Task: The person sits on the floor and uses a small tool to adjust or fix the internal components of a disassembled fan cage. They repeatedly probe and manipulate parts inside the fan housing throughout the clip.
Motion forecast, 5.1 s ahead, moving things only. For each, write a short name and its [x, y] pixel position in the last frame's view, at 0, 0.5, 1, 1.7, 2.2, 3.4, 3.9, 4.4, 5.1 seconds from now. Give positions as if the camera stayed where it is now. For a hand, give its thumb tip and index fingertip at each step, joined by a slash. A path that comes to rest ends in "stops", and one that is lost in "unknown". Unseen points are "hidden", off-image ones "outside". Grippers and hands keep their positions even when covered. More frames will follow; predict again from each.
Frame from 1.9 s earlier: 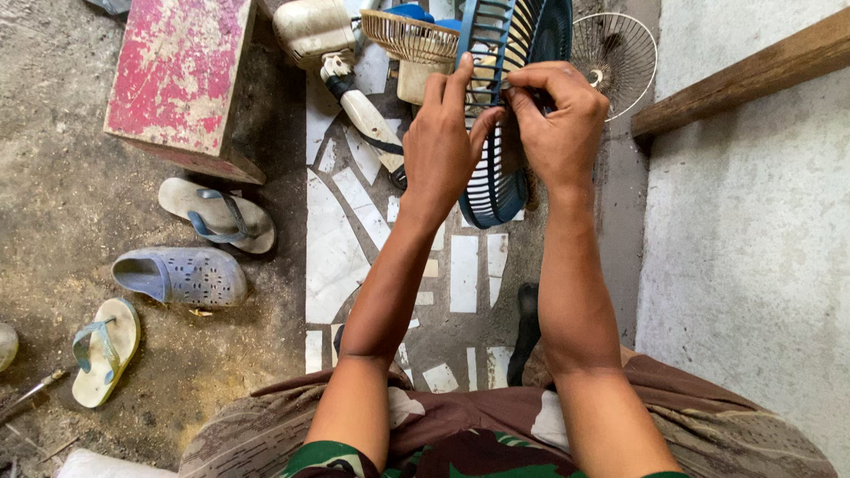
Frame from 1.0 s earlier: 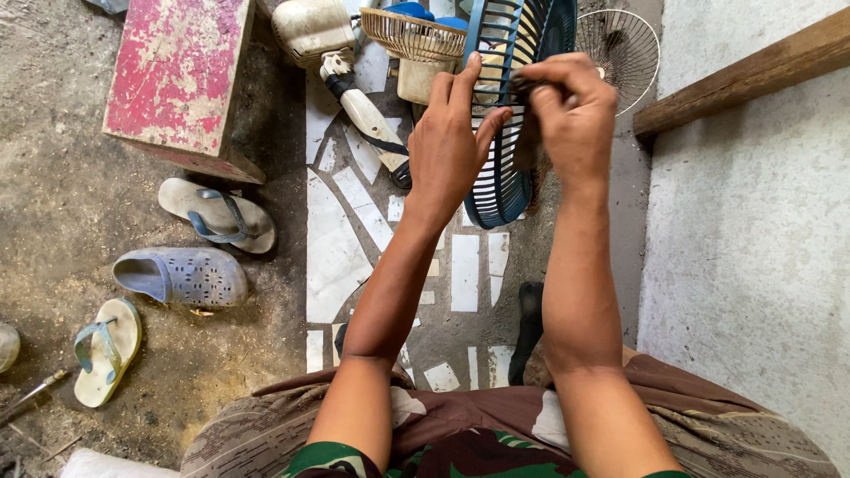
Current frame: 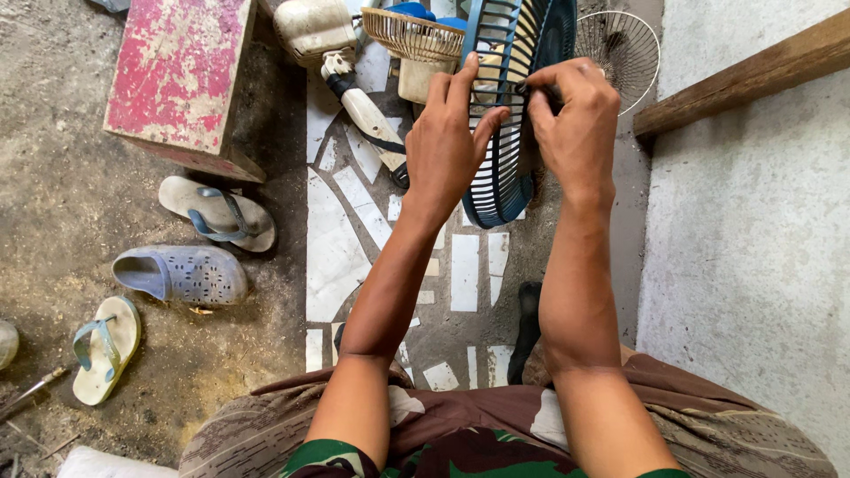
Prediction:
dark brown rag: [531, 122] [521, 127] [508, 134] [509, 114] [519, 137] [513, 140] [524, 151] [522, 148] [521, 136]
left hand: [505, 110]/[469, 55] [502, 111]/[457, 46] [497, 120]/[462, 50] [505, 127]/[477, 57] [512, 125]/[481, 57] [512, 128]/[487, 62] [516, 130]/[489, 64] [513, 134]/[488, 65] [500, 128]/[479, 68]
right hand: [541, 91]/[535, 81] [524, 82]/[517, 72] [499, 85]/[501, 74] [519, 98]/[507, 91] [516, 90]/[520, 77] [508, 90]/[503, 77] [522, 96]/[516, 79] [517, 94]/[511, 82] [513, 78]/[520, 71]

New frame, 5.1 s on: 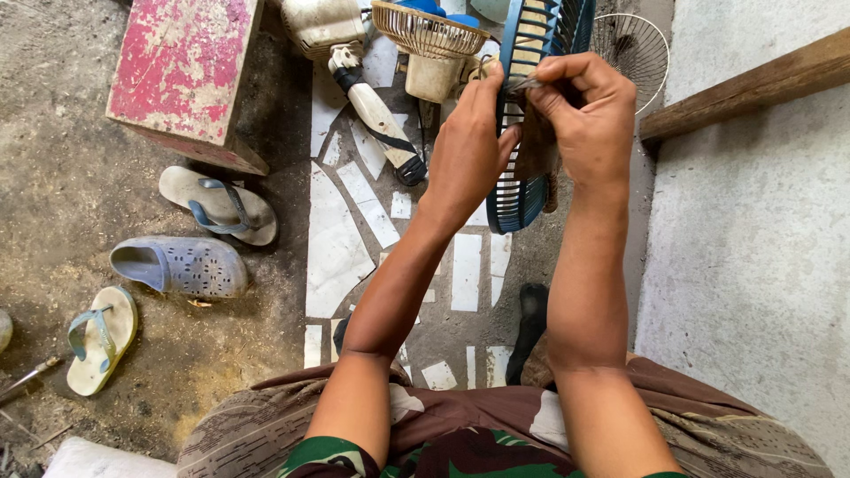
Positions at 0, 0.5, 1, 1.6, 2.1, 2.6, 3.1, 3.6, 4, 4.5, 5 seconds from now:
blue plastic fan cage: [534, 104] [531, 103] [531, 105] [518, 109] [511, 117] [500, 115] [528, 115] [536, 118] [535, 112] [546, 110] [543, 112]
dark brown rag: [537, 139] [541, 138] [545, 139] [526, 159] [512, 172] [510, 154] [530, 159] [539, 162] [539, 159] [551, 154] [551, 153]
left hand: [514, 130]/[497, 69] [525, 122]/[492, 57] [528, 125]/[491, 58] [497, 124]/[478, 56] [499, 115]/[477, 58] [480, 99]/[464, 46] [504, 120]/[493, 59] [510, 119]/[498, 60] [509, 107]/[492, 48] [530, 107]/[512, 46] [526, 110]/[502, 49]
right hand: [532, 80]/[539, 73] [553, 89]/[559, 76] [572, 85]/[562, 58] [517, 113]/[515, 94] [510, 98]/[499, 89] [485, 80]/[487, 77] [510, 95]/[505, 85] [510, 91]/[511, 89] [510, 77]/[513, 76] [537, 79]/[540, 75] [528, 84]/[528, 76]

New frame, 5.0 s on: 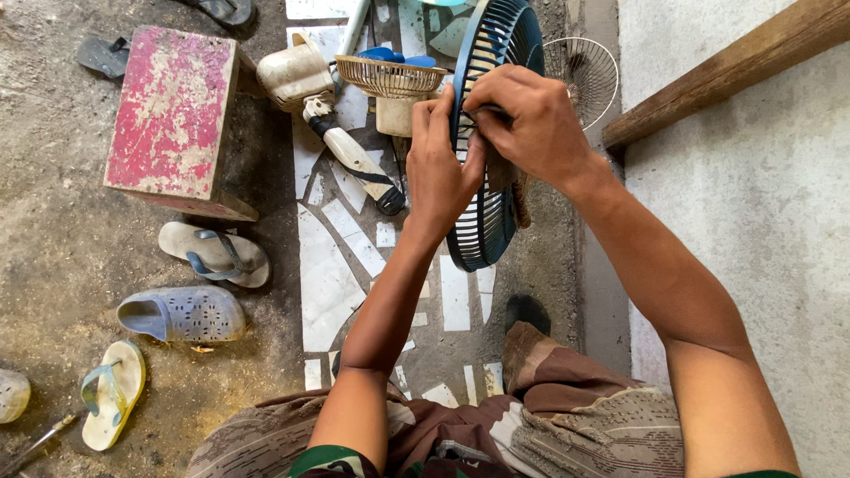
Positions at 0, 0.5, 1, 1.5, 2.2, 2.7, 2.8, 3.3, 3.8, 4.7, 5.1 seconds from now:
blue plastic fan cage: [491, 133] [489, 130] [487, 130] [481, 130] [476, 136] [481, 138] [482, 139] [480, 130] stops
dark brown rag: [503, 170] [511, 149] [514, 153] [505, 153] [499, 166] [507, 183] [509, 186] [494, 138] [489, 131] [499, 131] [497, 124]
left hand: [477, 133]/[445, 81] [470, 120]/[434, 75] [465, 121]/[429, 77] [472, 124]/[417, 77] [463, 121]/[410, 77] [463, 126]/[413, 77] [464, 128]/[415, 78] [464, 132]/[413, 84] [461, 132]/[409, 82] [467, 131]/[418, 79] [464, 126]/[413, 73]
right hand: [473, 109]/[471, 103] [514, 90]/[499, 79] [496, 107]/[490, 85] [481, 97]/[480, 88] [468, 99]/[467, 94] [479, 108]/[473, 102] [487, 112]/[481, 107] [482, 116]/[480, 108] [482, 117]/[477, 104] [484, 115]/[484, 102] [479, 107]/[481, 97]

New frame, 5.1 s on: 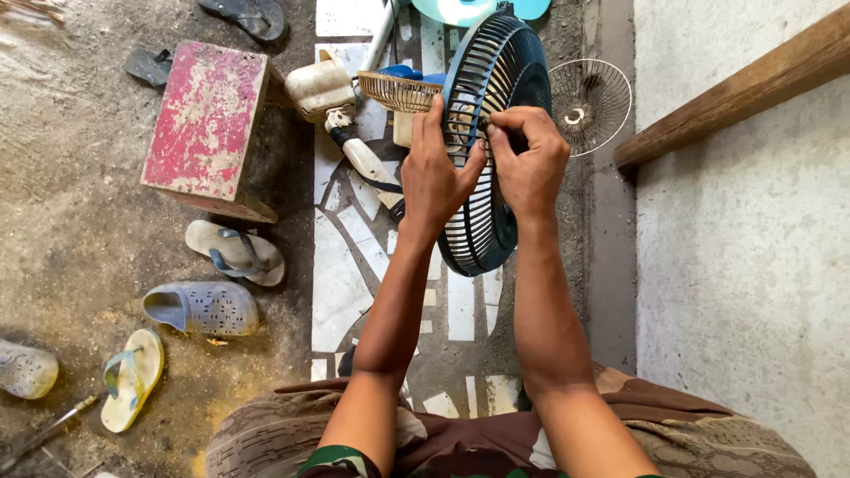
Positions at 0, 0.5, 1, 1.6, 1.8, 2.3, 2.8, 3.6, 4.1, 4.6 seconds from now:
right hand: [495, 124]/[497, 115] [495, 124]/[499, 115] [494, 127]/[494, 120] [491, 128]/[493, 118] [502, 127]/[502, 111] [505, 112]/[510, 102] [485, 139]/[484, 124] [489, 136]/[487, 123] [496, 139]/[495, 128] [498, 136]/[500, 125]

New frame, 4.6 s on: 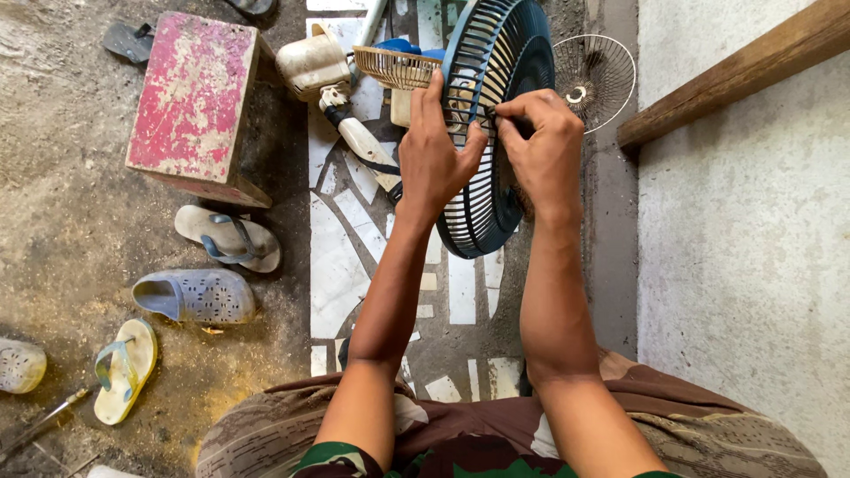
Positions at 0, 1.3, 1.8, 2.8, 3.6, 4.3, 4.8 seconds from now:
dark brown rag: [515, 134] [513, 126] [517, 129] [524, 148] [506, 124] [515, 157] [521, 161]
left hand: [476, 125]/[433, 70] [482, 127]/[440, 74] [479, 124]/[435, 70] [486, 128]/[434, 70] [503, 142]/[457, 74] [494, 129]/[446, 72] [493, 136]/[438, 69]
right hand: [499, 116]/[502, 104] [491, 108]/[498, 99] [499, 108]/[505, 102] [532, 95]/[535, 84] [485, 114]/[484, 100] [509, 106]/[506, 101] [513, 115]/[516, 112]

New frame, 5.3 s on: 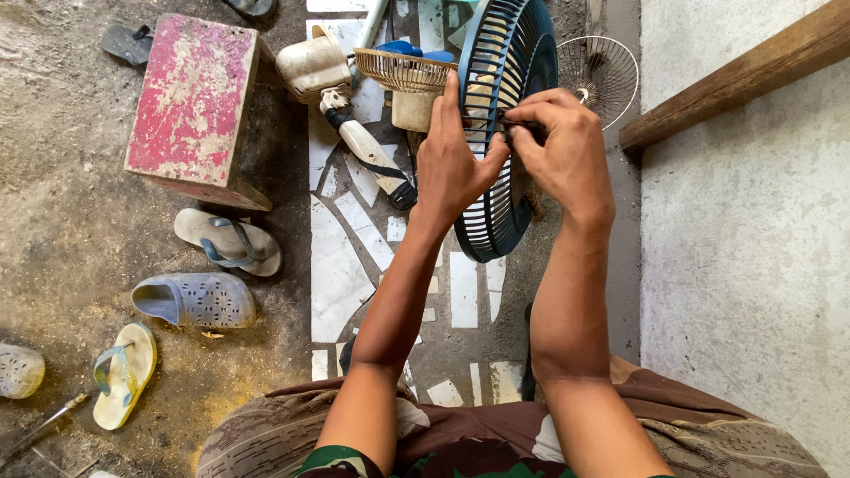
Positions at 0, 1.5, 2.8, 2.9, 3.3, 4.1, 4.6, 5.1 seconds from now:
dark brown rag: [525, 162] [526, 157] [521, 153] [522, 161] [517, 149] [508, 124] [514, 122] [520, 116]
left hand: [498, 138]/[443, 73] [501, 133]/[447, 70] [495, 132]/[438, 68] [502, 136]/[443, 67] [513, 148]/[458, 76] [498, 144]/[473, 74] [502, 147]/[477, 76] [509, 143]/[478, 76]
right hand: [515, 127]/[510, 114] [522, 109]/[532, 115] [529, 106]/[528, 93] [507, 111]/[508, 98] [494, 120]/[492, 106] [495, 109]/[495, 101] [498, 111]/[500, 102] [499, 102]/[504, 92]

